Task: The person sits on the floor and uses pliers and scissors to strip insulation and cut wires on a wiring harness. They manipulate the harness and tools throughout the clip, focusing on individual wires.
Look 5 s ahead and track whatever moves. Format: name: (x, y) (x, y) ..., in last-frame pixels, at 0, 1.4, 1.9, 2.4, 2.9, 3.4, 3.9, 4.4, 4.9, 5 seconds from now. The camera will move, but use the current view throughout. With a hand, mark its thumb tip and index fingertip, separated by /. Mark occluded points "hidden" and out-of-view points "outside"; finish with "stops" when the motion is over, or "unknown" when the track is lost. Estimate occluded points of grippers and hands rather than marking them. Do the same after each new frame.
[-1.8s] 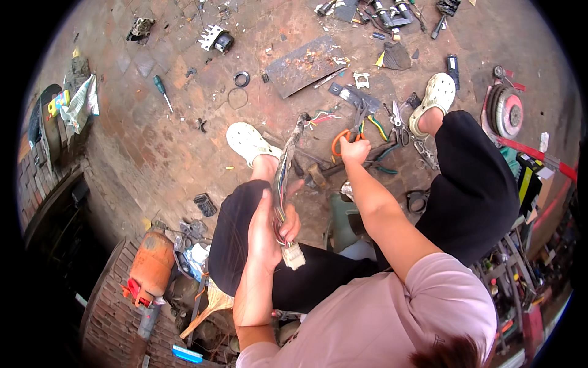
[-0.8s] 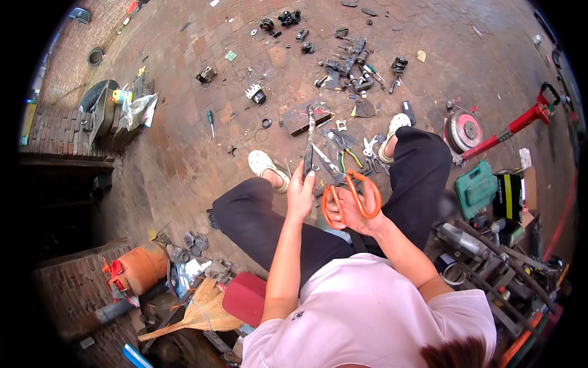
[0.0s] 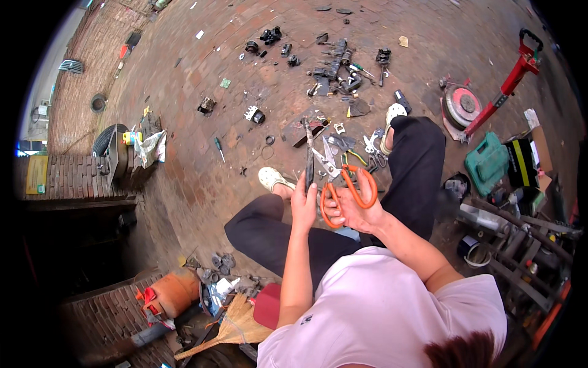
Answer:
black-taped wiring harness: (310, 160) (314, 164) (314, 170) (287, 149) (281, 151) (274, 156) (279, 155) (282, 152) (280, 145) (280, 145)
orange-handled scissors: (339, 178) (341, 179) (329, 180) (333, 202) (332, 212) (335, 224) (335, 221) (332, 209) (325, 205) (324, 205)
left hand: (313, 185)/(306, 172) (315, 190)/(307, 172) (317, 191)/(311, 179) (289, 185)/(298, 172) (287, 173)/(293, 155) (274, 170)/(277, 151) (278, 173)/(285, 155) (288, 171)/(295, 155) (288, 169)/(289, 158) (288, 170)/(289, 157)
right hand: (361, 165)/(329, 197) (362, 159)/(329, 193) (330, 170)/(320, 191) (324, 207)/(332, 208) (329, 219)/(325, 221) (331, 237)/(324, 227) (328, 232)/(334, 227) (324, 221)/(328, 215) (319, 210)/(326, 223) (319, 209)/(327, 224)

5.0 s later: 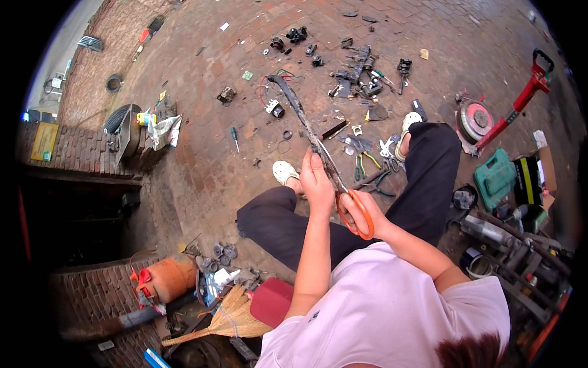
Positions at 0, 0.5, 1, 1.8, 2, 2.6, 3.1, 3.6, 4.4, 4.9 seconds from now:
black-taped wiring harness: (309, 132) (322, 130) (327, 130) (356, 129) (355, 132) (360, 134) (352, 135) (355, 134) (355, 124) (354, 132)
orange-handled scissors: (346, 192) (351, 191) (351, 176) (368, 152) (367, 150) (378, 141) (375, 138) (372, 138) (376, 153) (378, 159)
left hand: (315, 155)/(315, 145) (327, 164)/(324, 154) (335, 167)/(329, 156) (358, 176)/(352, 163) (356, 177)/(351, 164) (350, 185)/(350, 174) (335, 185)/(337, 175) (343, 170)/(343, 159) (356, 134)/(352, 119) (351, 142)/(348, 128)
right hand: (342, 195)/(347, 211) (348, 191)/(347, 207) (349, 174)/(348, 193) (367, 141)/(362, 162) (362, 142)/(361, 164) (381, 127)/(373, 151) (377, 126)/(371, 151) (359, 134)/(369, 149) (367, 149)/(370, 167) (377, 154)/(380, 177)

